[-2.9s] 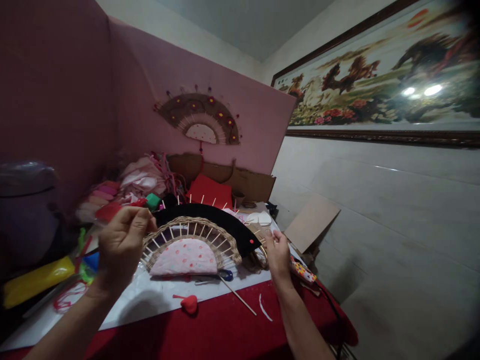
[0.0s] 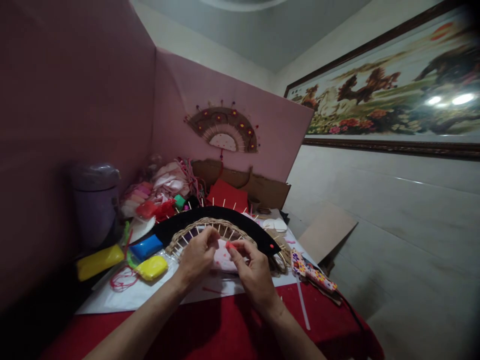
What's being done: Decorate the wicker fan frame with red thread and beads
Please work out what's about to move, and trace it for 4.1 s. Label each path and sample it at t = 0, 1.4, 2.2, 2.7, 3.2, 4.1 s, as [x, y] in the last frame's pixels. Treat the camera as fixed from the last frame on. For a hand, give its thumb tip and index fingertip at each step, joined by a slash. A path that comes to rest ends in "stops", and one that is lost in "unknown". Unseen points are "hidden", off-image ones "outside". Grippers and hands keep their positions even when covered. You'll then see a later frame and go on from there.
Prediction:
red clay lump: [230, 246] hidden [239, 252] stops
left hand: [216, 241]/[219, 246] [209, 228]/[205, 248] [233, 244]/[230, 263] [233, 242]/[227, 262] [234, 244]/[227, 260] [230, 240]/[229, 257]

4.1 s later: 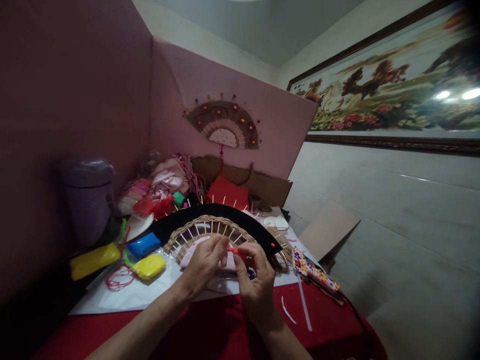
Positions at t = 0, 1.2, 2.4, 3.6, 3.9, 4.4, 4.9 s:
left hand: [230, 239]/[228, 256] [234, 245]/[231, 260] [231, 254]/[235, 257] [237, 253]/[234, 248] [237, 251]/[234, 250] [232, 244]/[229, 245] [226, 234]/[221, 243]

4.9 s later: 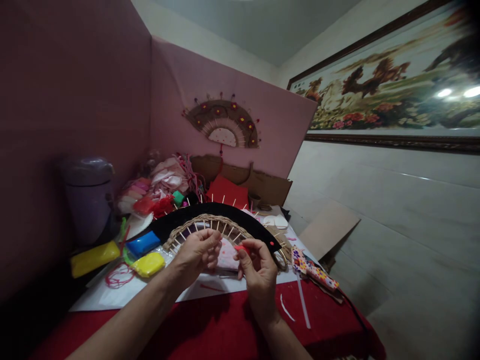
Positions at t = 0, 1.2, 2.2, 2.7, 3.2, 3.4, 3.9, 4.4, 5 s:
red clay lump: [241, 250] [216, 271] [193, 291] stops
floral hot glue gun: [312, 269] [312, 269] [312, 269] [312, 269] [306, 264] [306, 263] [313, 257] [320, 249] [320, 239]
thin red stick: [211, 288] [211, 288] [210, 293] [223, 303] stops
left hand: [225, 233]/[220, 241] [220, 230]/[219, 233] [220, 234]/[218, 230] [223, 237]/[219, 232] [224, 235]/[223, 233] [226, 237]/[223, 236] [226, 235]/[223, 240] [226, 236]/[221, 241] [243, 247]/[241, 253]
right hand: [240, 247]/[242, 245] [214, 273]/[211, 270] [219, 290]/[213, 290] [239, 295]/[230, 295] [315, 272]/[307, 257] [312, 270]/[305, 259] [314, 262]/[309, 258] [321, 256]/[315, 254] [310, 246]/[316, 260]

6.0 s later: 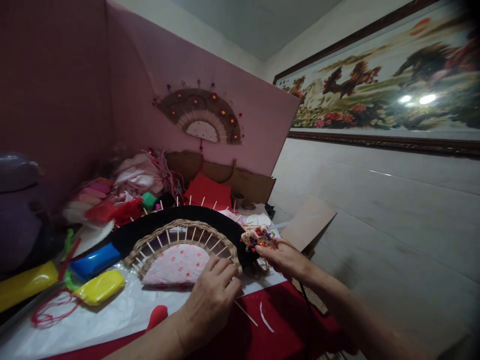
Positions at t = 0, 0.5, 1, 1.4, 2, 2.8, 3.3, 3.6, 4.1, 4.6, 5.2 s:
floral hot glue gun: [259, 238] [256, 236] [255, 236] [255, 236] [256, 235] [286, 220] [290, 257] [292, 267] stops
left hand: [242, 283]/[240, 290] [241, 285]/[239, 294] [241, 285]/[238, 295] [241, 287]/[237, 296] [241, 286]/[237, 297] [241, 287]/[236, 297] [241, 285]/[238, 294] [235, 273]/[237, 280] [236, 232]/[233, 238] [235, 231]/[237, 232] [236, 234]/[238, 239]
right hand: [255, 247]/[269, 258] [253, 246]/[267, 256] [251, 246]/[261, 256] [252, 245]/[262, 256] [253, 244]/[268, 258] [279, 227]/[275, 237] [292, 264]/[287, 255] [294, 262]/[289, 255] [257, 255]/[260, 257] [243, 248]/[243, 245] [244, 249]/[247, 242]

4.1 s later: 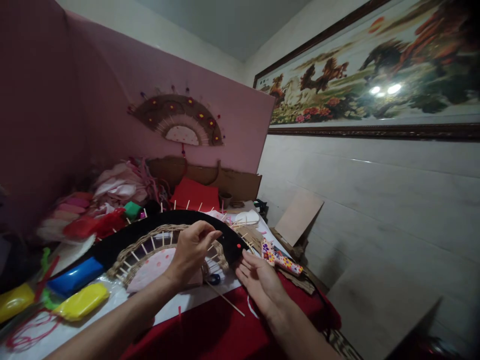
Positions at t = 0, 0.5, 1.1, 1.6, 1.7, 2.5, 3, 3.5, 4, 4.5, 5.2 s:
wicker fan with black trim: [167, 243] [165, 242] [167, 241] [167, 241] [167, 241] [167, 241] [166, 242] [166, 243] [166, 243] [176, 247] [169, 242]
red clay lump: [143, 322] [143, 322] [143, 322] [143, 322] [143, 322] [143, 322] [143, 322] [143, 322] [143, 322] [143, 322] [164, 271]
left hand: [218, 232]/[215, 238] [218, 230]/[221, 231] [220, 234]/[222, 238] [221, 236]/[222, 239] [221, 236]/[223, 239] [221, 239]/[226, 238] [219, 244]/[228, 240] [216, 243]/[228, 239] [215, 242]/[228, 237] [176, 235]/[179, 236] [153, 302]/[155, 316]
right hand: [240, 251]/[244, 252] [227, 245]/[228, 243] [227, 247]/[230, 239] [227, 247]/[229, 238] [227, 247]/[229, 238] [227, 248]/[230, 238] [226, 249]/[226, 242] unknown

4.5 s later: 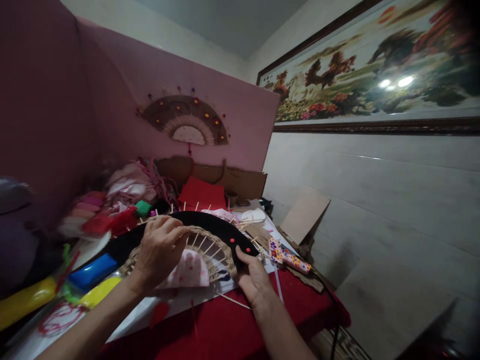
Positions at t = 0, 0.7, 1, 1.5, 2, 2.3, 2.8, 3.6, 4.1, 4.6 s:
red clay lump: [159, 313] [176, 267] [183, 248] [182, 258] [182, 261] [181, 260] [184, 258] [186, 257] [185, 261] [187, 261]
left hand: [187, 232]/[190, 233] [167, 295]/[170, 308] [189, 245]/[190, 242] [183, 251]/[183, 249] [187, 254]/[188, 255] [189, 257]/[186, 253] [186, 257]/[185, 252] [187, 257]/[188, 254] stops
right hand: [234, 246]/[236, 241] [267, 259]/[264, 254] [216, 255]/[211, 255] [188, 261]/[187, 258] [191, 262]/[186, 263] [192, 260]/[189, 264] [192, 258]/[192, 257] [193, 256]/[195, 251] [194, 259]/[191, 263] [191, 261]/[188, 263]

